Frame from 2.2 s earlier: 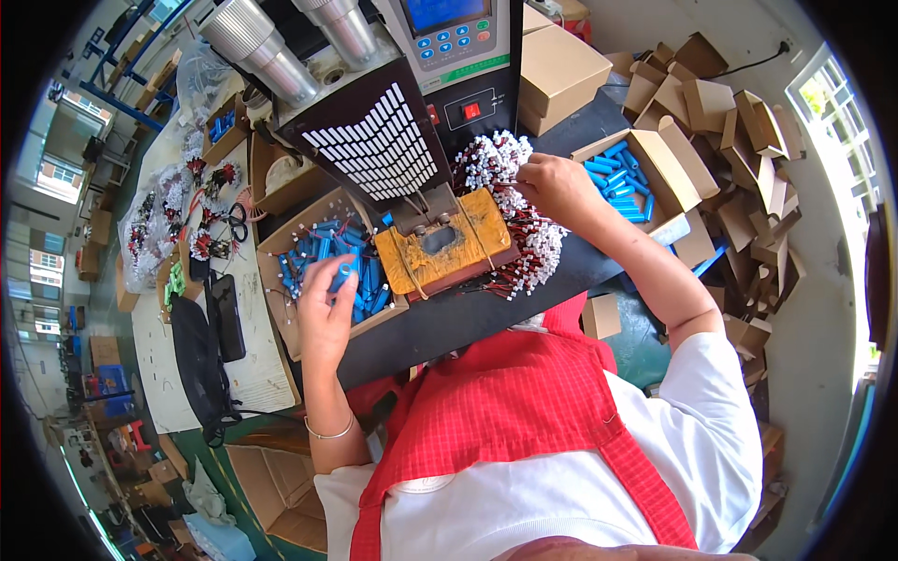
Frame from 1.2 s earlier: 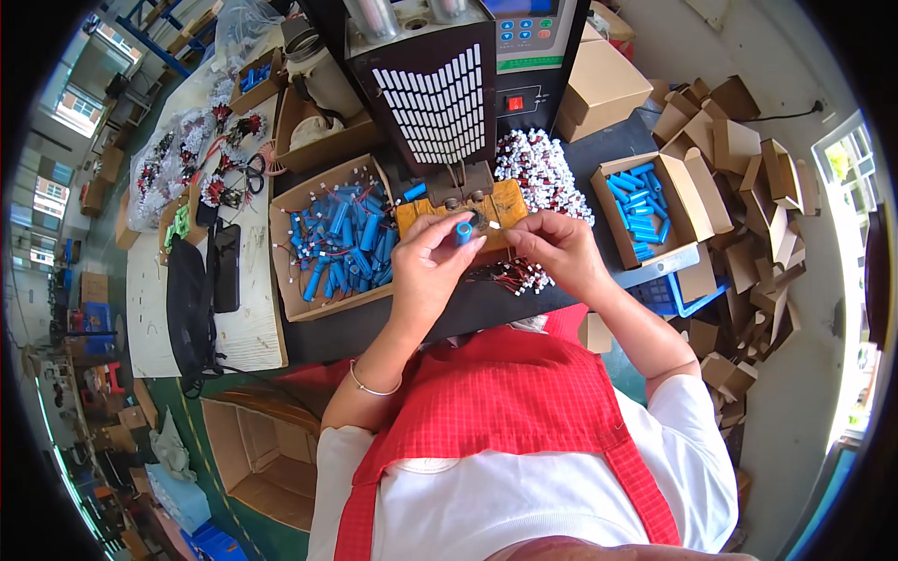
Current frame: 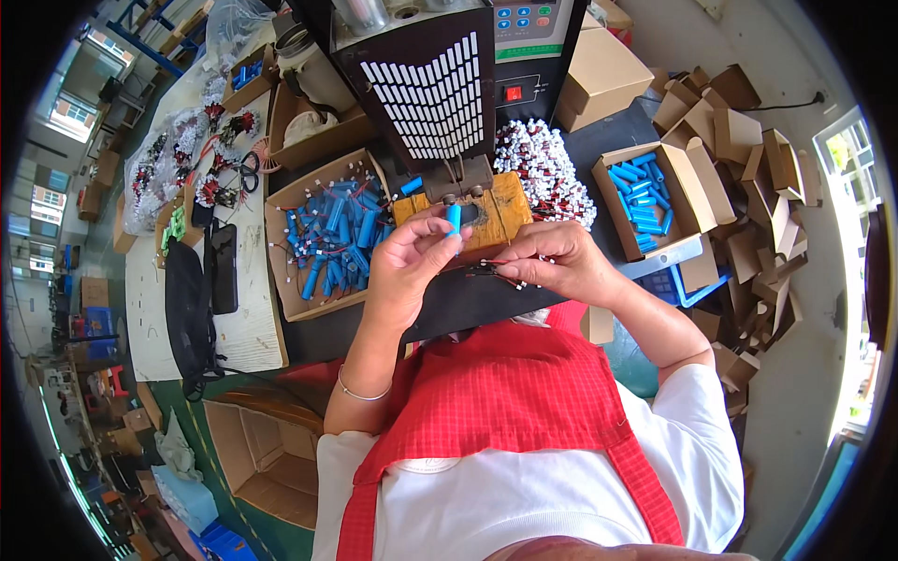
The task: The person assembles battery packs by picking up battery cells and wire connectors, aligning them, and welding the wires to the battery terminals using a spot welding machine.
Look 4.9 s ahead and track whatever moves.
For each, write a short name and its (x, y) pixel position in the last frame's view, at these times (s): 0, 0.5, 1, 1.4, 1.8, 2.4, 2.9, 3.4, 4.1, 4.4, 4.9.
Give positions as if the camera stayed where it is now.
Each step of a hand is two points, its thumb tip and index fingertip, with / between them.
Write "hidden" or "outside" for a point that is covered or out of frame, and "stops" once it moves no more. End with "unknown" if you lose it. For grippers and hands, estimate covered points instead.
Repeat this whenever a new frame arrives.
blue battery cell: (453, 219) (458, 210) (459, 210) (451, 207) (373, 214) hidden hidden hidden hidden hidden hidden
red and black wire with white connector: (502, 269) (478, 213) (476, 214) (471, 210) hidden hidden hidden hidden hidden hidden hidden
bunch of blue battery cells: hidden hidden hidden hidden hidden hidden (614, 208) (596, 275) (588, 253) (586, 255) (575, 255)
pair of blue battery cells: hidden hidden hidden hidden hidden hidden hidden hidden (640, 204) (633, 241) (612, 262)
left hand: (452, 246)/(451, 221) (458, 218)/(451, 202) (457, 221)/(449, 200) (450, 217)/(445, 197) (383, 228)/(370, 199) (543, 293)/(550, 284) (601, 246)/(597, 227) (612, 266)/(619, 267) (611, 255)/(616, 244) (604, 246)/(611, 242) (573, 230)/(594, 231)
right hand: (505, 273)/(498, 263) (483, 221)/(481, 219) (480, 220)/(481, 218) (478, 214)/(478, 213) (553, 197)/(551, 179) (621, 184)/(626, 171) (619, 225)/(616, 204) (634, 191)/(633, 183) (637, 215)/(635, 208) (632, 257)/(632, 236) (605, 273)/(604, 255)

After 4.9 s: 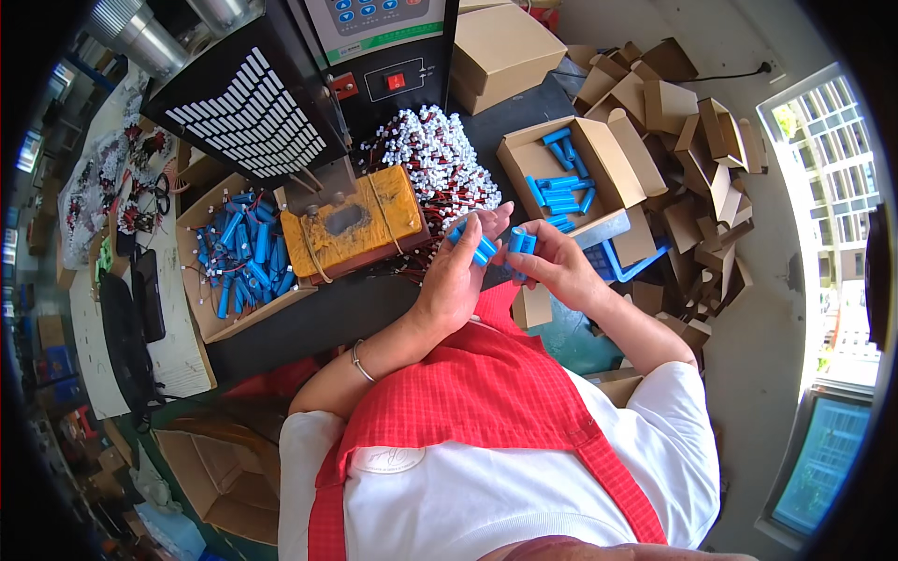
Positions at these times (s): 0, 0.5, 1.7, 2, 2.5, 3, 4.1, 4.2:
bunch of blue battery cells: (474, 245) (480, 239) (485, 275) (490, 278) (485, 297) (486, 289) (456, 320) (455, 320)
pair of blue battery cells: (521, 248) (517, 245) (530, 279) hidden hidden hidden hidden hidden
handful of blue battery cells: hidden hidden hidden hidden (543, 178) (525, 254) hidden hidden
left hand: (470, 219)/(495, 218) (481, 228)/(501, 217) (498, 286)/(505, 261) (501, 281)/(509, 266) (507, 297)/(509, 297) (493, 267)/(513, 271) (475, 325)/(483, 318) (473, 326)/(483, 317)
right hand: (513, 261)/(512, 241) (498, 243)/(496, 235) (510, 286)/(516, 224) (507, 301)/(505, 237) (554, 189)/(543, 168) (543, 263)/(528, 236) (447, 170)/(449, 158) (444, 171)/(447, 160)

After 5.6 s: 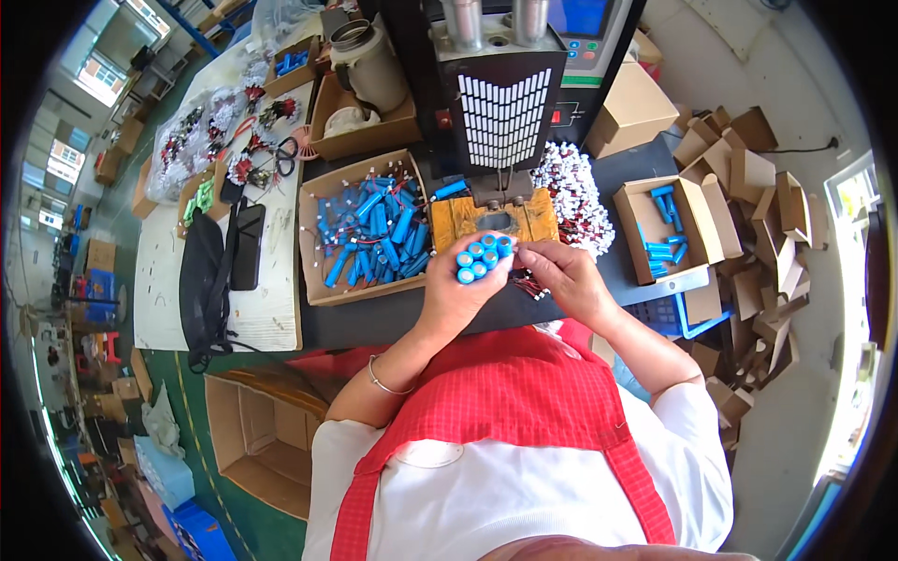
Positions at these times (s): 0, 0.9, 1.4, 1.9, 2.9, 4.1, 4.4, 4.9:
bunch of blue battery cells: (481, 257) (481, 234) (461, 254) (458, 244) (477, 233) (477, 263) (493, 261) (478, 232)
red and black wire with white connector: (518, 250) (511, 219) (491, 270) (530, 274) (520, 227) hidden hidden hidden
red and black wire with white connector: hidden hidden hidden hidden hidden (589, 271) (535, 275) (520, 229)
left hand: (506, 264)/(501, 242) (490, 238)/(487, 210) (476, 246)/(481, 233) (476, 240)/(474, 225) (494, 228)/(484, 212) (508, 262)/(502, 242) (522, 266)/(517, 249) (497, 232)/(484, 216)
right hand: (526, 256)/(517, 254) (512, 220)/(508, 236) (508, 287)/(503, 261) (538, 281)/(530, 276) (520, 230)/(520, 220) (601, 263)/(594, 268) (556, 289)/(543, 288) (523, 227)/(525, 238)

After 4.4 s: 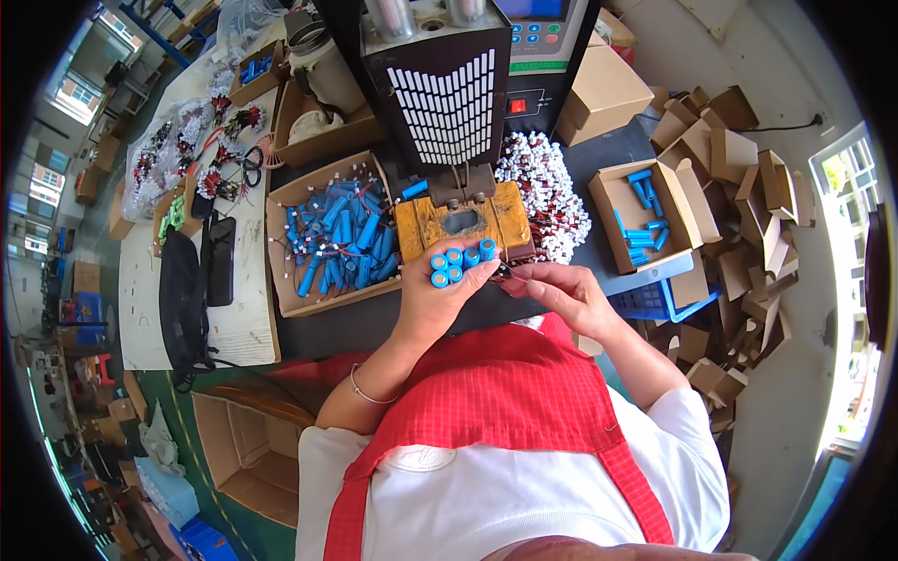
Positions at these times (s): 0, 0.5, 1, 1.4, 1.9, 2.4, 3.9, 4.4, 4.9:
bunch of blue battery cells: (460, 261) (444, 232) (441, 241) (434, 263) (428, 247) (441, 235) (440, 256) (466, 243) (442, 242)
red and black wire with white connector: (507, 272) (487, 226) (483, 219) (481, 269) (506, 249) (477, 214) hidden hidden hidden
red and black wire with white connector: hidden hidden hidden hidden hidden hidden (571, 192) (537, 249) (490, 255)
left hand: (491, 264)/(485, 247) (464, 230)/(450, 214) (455, 235)/(445, 219) (449, 253)/(453, 239) (453, 250)/(452, 231) (461, 227)/(451, 210) (474, 259)/(467, 239) (502, 244)/(492, 224) (472, 241)/(463, 223)
right hand: (529, 285)/(516, 284) (490, 224)/(494, 234) (483, 218)/(486, 231) (492, 292)/(484, 271) (516, 249)/(510, 230) (500, 232)/(485, 207) (572, 196)/(575, 196) (543, 268)/(545, 238) (499, 256)/(500, 242)

